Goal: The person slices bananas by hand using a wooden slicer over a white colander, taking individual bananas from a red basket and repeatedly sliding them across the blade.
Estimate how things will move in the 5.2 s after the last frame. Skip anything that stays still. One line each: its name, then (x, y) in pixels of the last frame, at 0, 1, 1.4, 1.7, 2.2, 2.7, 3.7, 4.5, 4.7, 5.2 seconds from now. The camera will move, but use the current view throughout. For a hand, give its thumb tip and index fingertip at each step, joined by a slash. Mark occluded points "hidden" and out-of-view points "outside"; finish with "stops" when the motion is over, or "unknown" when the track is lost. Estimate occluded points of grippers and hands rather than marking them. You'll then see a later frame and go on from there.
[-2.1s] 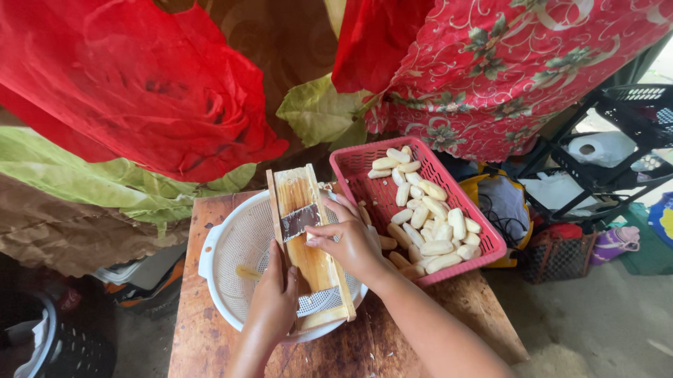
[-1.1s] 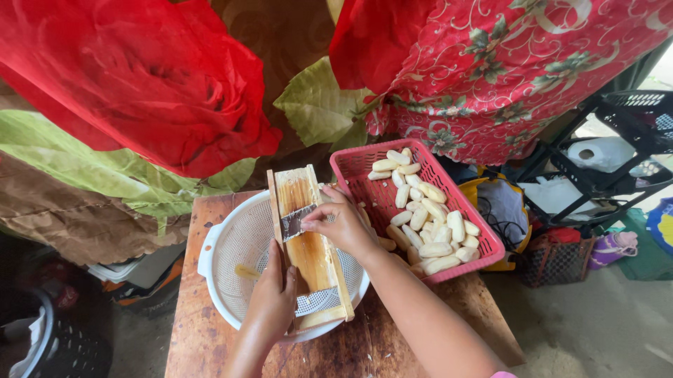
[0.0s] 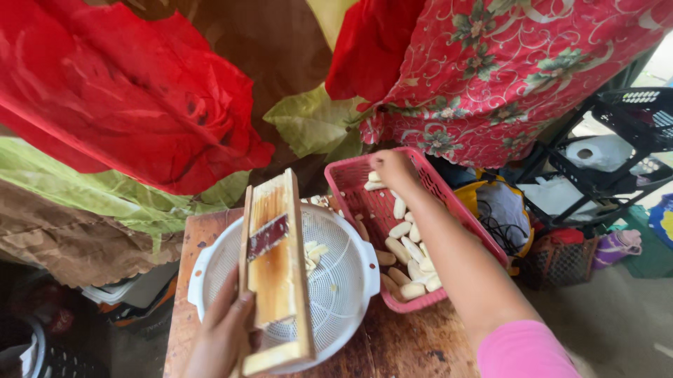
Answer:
wooden slicer: (272, 268) (235, 250) (309, 267) stops
peeled banana: hidden (336, 232) (312, 255) (318, 282) (302, 215) (292, 212) (314, 272) (296, 215) (308, 245) (324, 297)
left hand: (247, 297)/(244, 274) (203, 286)/(203, 260) (299, 289)/(272, 261) (298, 293)/(271, 267) (300, 293)/(274, 267) (298, 292)/(271, 267) (302, 289)/(273, 266) (299, 290)/(271, 265) (299, 289)/(273, 265) (298, 294)/(268, 261)
right hand: (373, 163)/(373, 162) (331, 214)/(316, 208) (305, 264)/(305, 248) (319, 300)/(315, 271) (299, 228)/(298, 209) (299, 219)/(305, 228) (318, 290)/(315, 262) (313, 233)/(299, 210) (321, 262)/(309, 235) (329, 324)/(324, 290)

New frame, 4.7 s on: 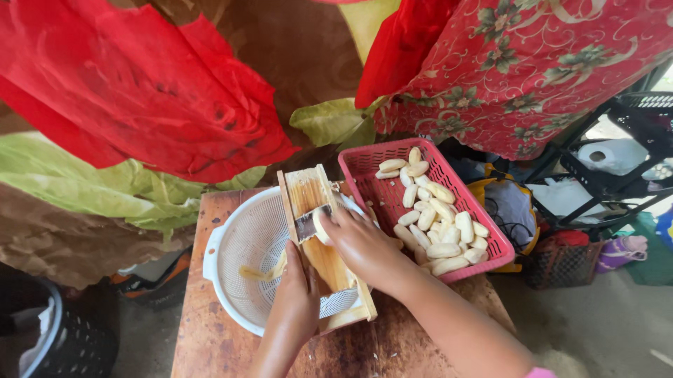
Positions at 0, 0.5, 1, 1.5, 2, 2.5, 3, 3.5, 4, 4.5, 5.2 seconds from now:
peeled banana: (322, 225) (336, 274) (339, 282) (332, 243) (325, 239) (324, 240) (319, 196) (319, 217) (321, 203) (318, 199) (325, 249)
left hand: (310, 267)/(286, 243) (310, 270)/(283, 238) (320, 241)/(322, 231) (309, 254)/(282, 220) (310, 263)/(284, 237) stops
right hand: (334, 241)/(324, 215) (340, 299)/(336, 266) (341, 305)/(341, 276) (335, 264)/(329, 236) (328, 252)/(318, 231) (327, 254)/(318, 228) (322, 211)/(315, 190) (322, 229)/(315, 207) (330, 235)/(332, 224) (296, 207)/(288, 196) (327, 268)/(317, 239)

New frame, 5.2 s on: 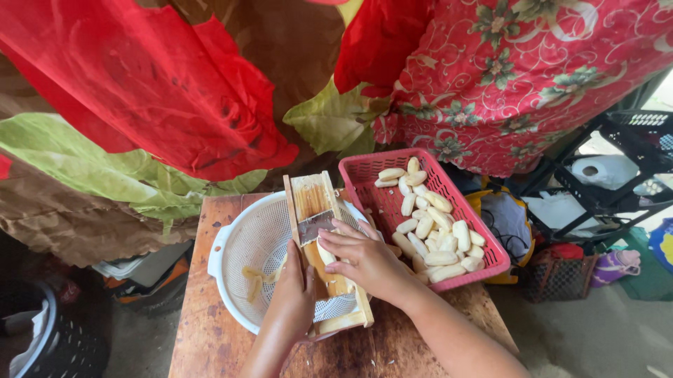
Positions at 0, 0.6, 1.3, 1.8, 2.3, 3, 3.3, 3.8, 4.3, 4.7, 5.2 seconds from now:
peeled banana: (327, 252) (321, 211) (324, 214) (333, 255) (324, 210) (324, 215) (328, 248) (322, 221) (317, 218) (325, 238) (316, 222)
right hand: (328, 271)/(319, 242) (321, 228)/(316, 201) (324, 229)/(321, 206) (334, 274)/(330, 248) (323, 225)/(321, 204) (323, 229)/(322, 208) (330, 263)/(324, 241) (323, 234)/(318, 213) (318, 230)/(313, 210) (325, 250)/(323, 229) (319, 228)/(313, 212)

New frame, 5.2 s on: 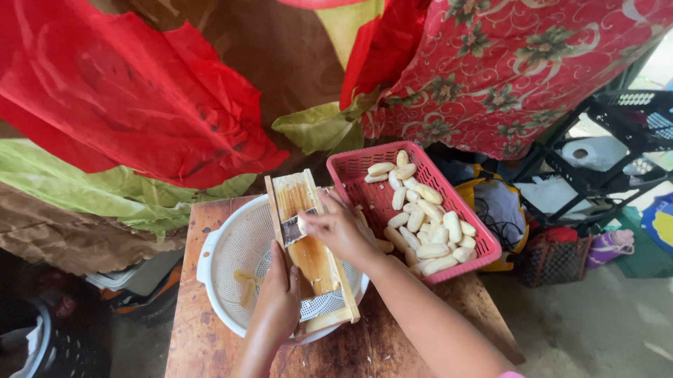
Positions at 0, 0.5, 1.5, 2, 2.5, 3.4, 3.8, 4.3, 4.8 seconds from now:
peeled banana: (303, 224) (306, 229) (306, 220) (315, 240) (312, 247) (309, 193) (314, 171) hidden hidden
right hand: (306, 229)/(299, 214) (310, 241)/(304, 225) (308, 228)/(302, 213) (318, 242)/(310, 228) (314, 250)/(308, 239) (306, 203)/(307, 180) (313, 166)/(312, 165) (316, 226)/(315, 220) (308, 227)/(312, 223)

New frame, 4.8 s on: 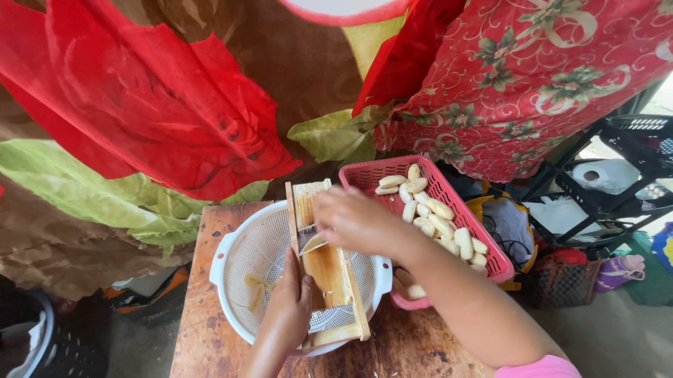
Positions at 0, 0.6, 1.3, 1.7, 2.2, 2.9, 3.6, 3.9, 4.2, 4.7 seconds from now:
peeled banana: (392, 181) (387, 178) (370, 187) (329, 247) (337, 274) (333, 270) (324, 237) (323, 234) (321, 229) (332, 271)
right hand: (324, 235)/(328, 232) (382, 182)/(379, 174) (376, 181)/(370, 178) (331, 264)/(332, 239) (343, 292)/(341, 262) (335, 293)/(333, 270) (325, 254)/(325, 241) (325, 253)/(322, 237) (325, 246)/(328, 239) (334, 292)/(332, 272)

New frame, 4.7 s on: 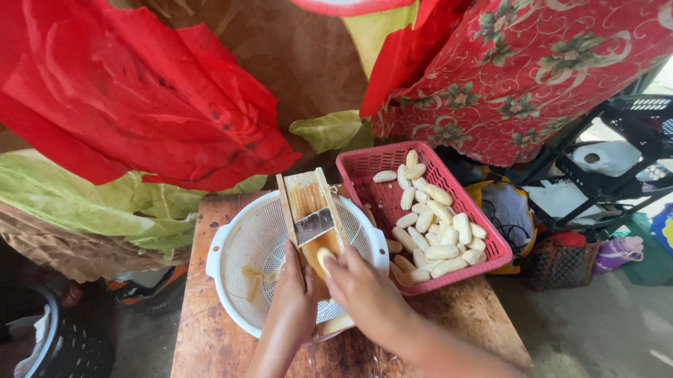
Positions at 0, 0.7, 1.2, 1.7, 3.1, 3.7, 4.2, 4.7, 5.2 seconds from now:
peeled banana: (327, 259) (314, 217) (324, 258) (325, 259) (319, 197) (317, 196) (322, 205) (322, 213) (321, 205)
left hand: (306, 264)/(284, 239) (306, 266)/(284, 240) (307, 266)/(285, 241) (306, 264)/(286, 241) (306, 264)/(286, 240) (308, 265)/(286, 239) (309, 267)/(289, 242) (308, 266)/(286, 241) (309, 264)/(279, 226)
right hand: (330, 281)/(328, 261) (321, 221)/(330, 231) (325, 276)/(324, 260) (332, 284)/(327, 258) (318, 219)/(316, 195) (313, 213)/(311, 193) (323, 222)/(315, 202) (329, 238)/(326, 224) (333, 239)/(333, 230)

